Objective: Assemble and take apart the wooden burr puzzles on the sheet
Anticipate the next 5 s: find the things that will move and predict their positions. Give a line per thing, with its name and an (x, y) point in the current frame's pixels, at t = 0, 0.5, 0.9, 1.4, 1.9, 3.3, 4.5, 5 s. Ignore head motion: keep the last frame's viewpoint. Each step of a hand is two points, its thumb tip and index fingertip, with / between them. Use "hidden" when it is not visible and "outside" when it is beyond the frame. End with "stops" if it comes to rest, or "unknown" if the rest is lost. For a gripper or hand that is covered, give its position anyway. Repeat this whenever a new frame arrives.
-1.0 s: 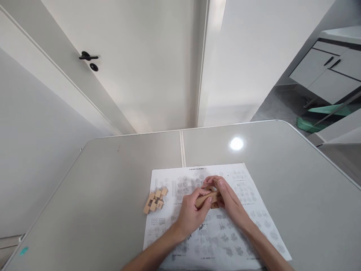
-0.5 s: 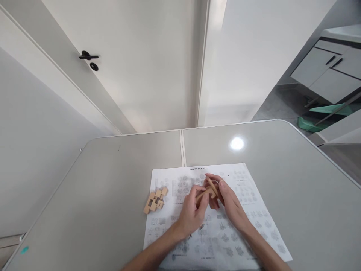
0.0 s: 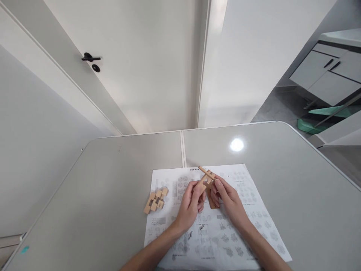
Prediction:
brown flat-slat wooden burr puzzle: (206, 180) (201, 182) (200, 181) (199, 181) (196, 178) (203, 183) (204, 189) (206, 190)
left hand: (200, 186)/(205, 189) (199, 186)/(202, 192) (200, 186)/(202, 193) (199, 186)/(202, 191) (195, 183)/(197, 191) (199, 184)/(205, 190) (208, 198)/(210, 206) (208, 200)/(210, 209)
right hand: (215, 180)/(209, 187) (205, 189)/(198, 183) (205, 190)/(198, 181) (208, 189)/(200, 182) (206, 188)/(213, 187) (219, 178)/(214, 183) (213, 182)/(209, 186) (217, 185)/(217, 195)

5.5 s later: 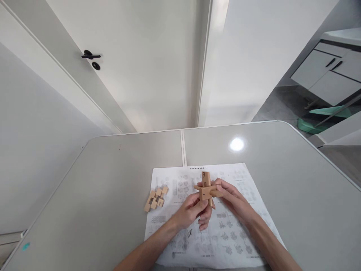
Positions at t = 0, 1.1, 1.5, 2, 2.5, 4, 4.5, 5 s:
brown flat-slat wooden burr puzzle: (207, 190) (212, 198) (212, 197) (212, 195) (213, 195) (236, 164) stops
left hand: (208, 201)/(210, 210) (212, 206)/(216, 219) (214, 206)/(215, 218) (214, 206)/(215, 216) (217, 208)/(219, 216) (215, 201)/(216, 208) (216, 201)/(216, 209) (218, 209)/(217, 214)
right hand: (217, 185)/(215, 195) (222, 193)/(221, 201) (221, 192)/(221, 201) (217, 190)/(210, 196) (217, 186)/(217, 196) (237, 170)/(239, 170) (239, 168)/(237, 170) (213, 180)/(213, 185)

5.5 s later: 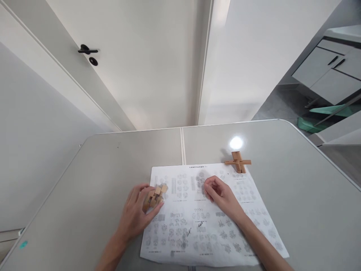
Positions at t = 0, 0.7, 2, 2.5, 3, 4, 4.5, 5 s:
small pale notched-block burr puzzle: (156, 196) (158, 197) (194, 190) (195, 189) (194, 187) (194, 193) (194, 194) (196, 197)
left hand: (159, 202)/(156, 191) (166, 209)/(165, 186) (204, 214)/(200, 179) (194, 202)/(188, 176) (198, 201)/(192, 176) (203, 212)/(198, 183) (202, 213)/(198, 186) (194, 192)/(196, 192)
right hand: (205, 183)/(206, 189) (203, 185)/(204, 191) (202, 195)/(203, 188) (202, 202)/(201, 182) (211, 189)/(198, 183) (202, 192)/(204, 193) (202, 189)/(204, 192) (200, 191)/(204, 196)

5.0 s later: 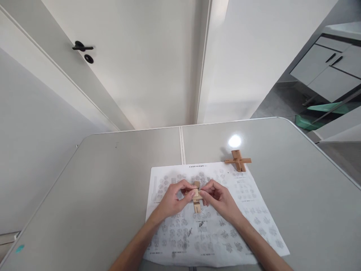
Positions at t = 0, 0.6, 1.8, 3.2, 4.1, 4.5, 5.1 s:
small pale notched-block burr puzzle: (196, 197) (195, 196) (187, 183) (193, 190) (194, 191) (193, 190) (193, 193)
left hand: (194, 192)/(196, 192) (203, 217)/(199, 188) (194, 191)/(185, 173) (197, 201)/(197, 179) (200, 202)/(198, 181) (199, 205)/(196, 179) (196, 207)/(201, 185)
right hand: (200, 191)/(204, 196) (202, 189)/(205, 194) (196, 199)/(197, 180) (203, 194)/(199, 188) (203, 197)/(198, 192) (203, 191)/(198, 183) (201, 193)/(205, 203)

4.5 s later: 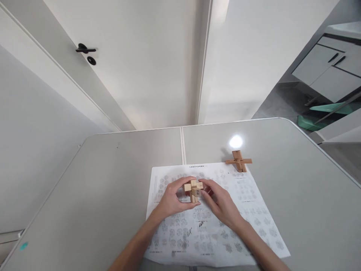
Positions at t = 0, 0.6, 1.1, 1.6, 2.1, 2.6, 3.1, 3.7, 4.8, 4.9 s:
small pale notched-block burr puzzle: (193, 190) (194, 193) (200, 181) (223, 167) (224, 167) (221, 166) stops
left hand: (200, 205)/(196, 179) (197, 206)/(202, 185) (197, 201)/(195, 171) (192, 191)/(193, 177) (192, 191)/(195, 180) stops
right hand: (204, 191)/(199, 183) (202, 193)/(206, 203) (208, 183)/(209, 196) (225, 169)/(223, 176) (226, 170)/(224, 174) (224, 171)/(221, 174) (210, 178)/(209, 184) stops

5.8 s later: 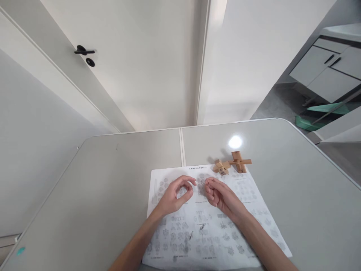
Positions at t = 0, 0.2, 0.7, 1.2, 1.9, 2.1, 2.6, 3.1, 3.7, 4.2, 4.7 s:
brown flat-slat wooden burr puzzle: (239, 162) (239, 162) (239, 162) (237, 162) (240, 171) (224, 179) (192, 198) (191, 195) (191, 193) stops
left hand: (194, 191)/(197, 184) (193, 191)/(196, 184) (193, 191)/(196, 184) (193, 192)/(196, 184) (192, 193)/(195, 186) (193, 192)/(195, 185) (197, 231)/(197, 180) (198, 219)/(196, 179) (197, 211)/(195, 177) (199, 211)/(195, 177) (202, 217)/(196, 178)
right hand: (208, 179)/(208, 185) (210, 179)/(210, 187) (243, 168)/(237, 178) (241, 166)/(235, 167) (227, 174)/(221, 178) (213, 184)/(212, 194) (195, 206)/(199, 217) (197, 199)/(194, 202) (202, 190)/(198, 189) (202, 189)/(198, 189) (202, 188)/(200, 191)

